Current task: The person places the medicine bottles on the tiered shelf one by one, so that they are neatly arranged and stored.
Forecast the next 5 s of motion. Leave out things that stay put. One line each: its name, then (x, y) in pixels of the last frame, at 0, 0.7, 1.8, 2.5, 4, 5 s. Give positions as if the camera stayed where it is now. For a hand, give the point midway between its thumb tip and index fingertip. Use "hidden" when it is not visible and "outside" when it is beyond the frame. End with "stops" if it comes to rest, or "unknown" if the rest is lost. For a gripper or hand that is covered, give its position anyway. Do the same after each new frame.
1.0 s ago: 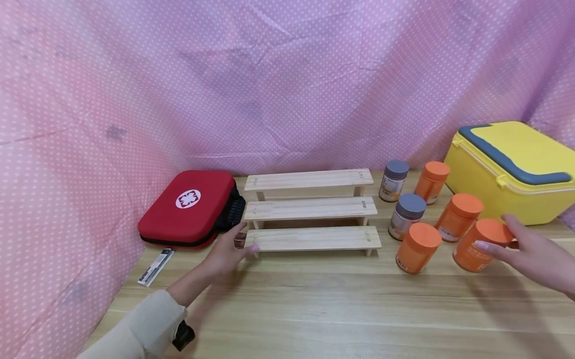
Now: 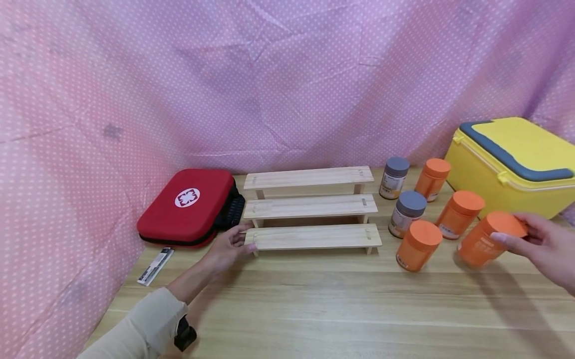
orange medicine bottle: (490, 240) (441, 174) (286, 157) (279, 161) stops
right hand: (499, 226) (448, 161) (277, 147) (272, 146) (431, 229) (423, 236)

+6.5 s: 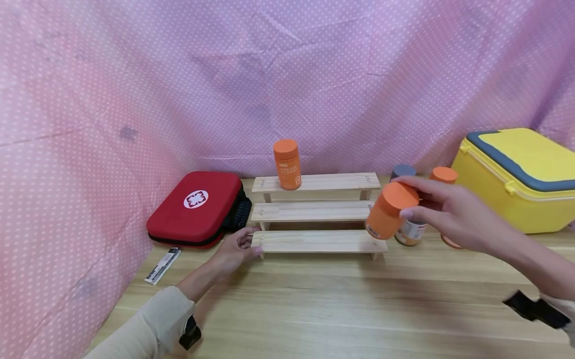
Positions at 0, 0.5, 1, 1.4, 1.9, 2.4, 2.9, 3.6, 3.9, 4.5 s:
orange medicine bottle: (391, 210) (354, 162) (340, 160) stops
orange medicine bottle: (452, 240) (452, 240) (452, 240) (452, 240) (452, 240) (452, 240) (452, 240) (470, 224) (469, 224) (486, 218)
right hand: (398, 198) (353, 145) (336, 145) (338, 143) (386, 163) (463, 192) (469, 202) (469, 211) (470, 211) (488, 202)

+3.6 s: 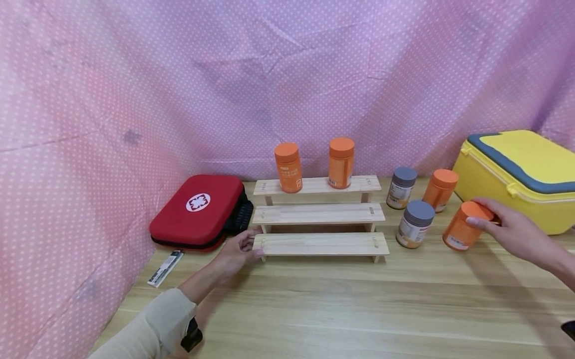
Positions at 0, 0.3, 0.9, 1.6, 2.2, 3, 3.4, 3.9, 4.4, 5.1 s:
orange medicine bottle: (467, 225) (467, 225) (482, 219) (396, 190) (307, 195) (297, 201) stops
right hand: (471, 213) (472, 213) (489, 204) (401, 176) (298, 183) (287, 187) (290, 190) (325, 192) (379, 206) (432, 210)

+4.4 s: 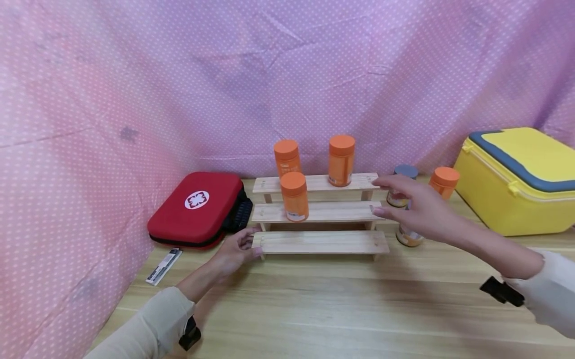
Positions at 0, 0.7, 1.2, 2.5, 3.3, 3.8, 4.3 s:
gray-capped medicine bottle: (411, 231) (411, 231) (414, 222) (415, 222) (430, 214) (424, 188) (378, 184)
right hand: (374, 198) (429, 204) (421, 209) (420, 210) (439, 200) (439, 171) (382, 167)

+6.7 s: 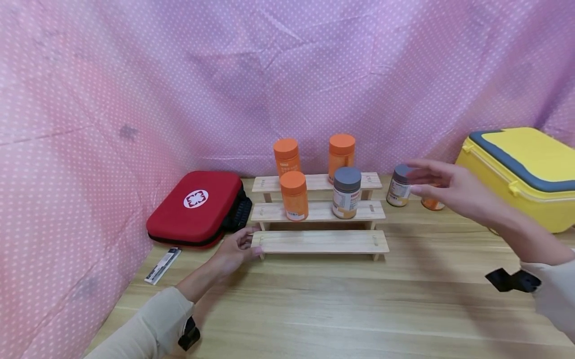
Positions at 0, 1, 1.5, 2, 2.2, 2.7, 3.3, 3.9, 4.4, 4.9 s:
orange medicine bottle: (434, 200) (434, 200) (438, 187) (440, 189) (446, 198) (448, 211) (438, 226) (364, 232) (311, 230) (300, 231)
right hand: (409, 176) (446, 159) (441, 176) (442, 178) (447, 186) (455, 196) (447, 210) (362, 216) (302, 219) (289, 218)

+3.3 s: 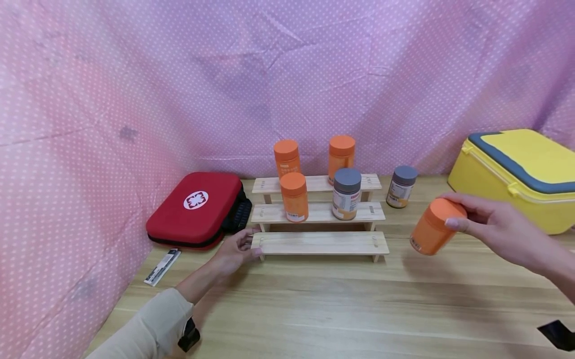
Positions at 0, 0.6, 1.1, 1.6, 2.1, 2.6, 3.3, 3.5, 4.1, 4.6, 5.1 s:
orange medicine bottle: (438, 226) (364, 232) (311, 231) (301, 232) stops
gray-capped medicine bottle: (402, 186) (402, 186) (402, 186) (402, 186) (402, 186) (402, 186) (402, 186) (402, 186) (401, 187) (401, 186) (420, 202)
right hand: (447, 211) (362, 217) (302, 220) (290, 219) (289, 219) (324, 218) (427, 204) (429, 189) (404, 166) (401, 169) (424, 186)

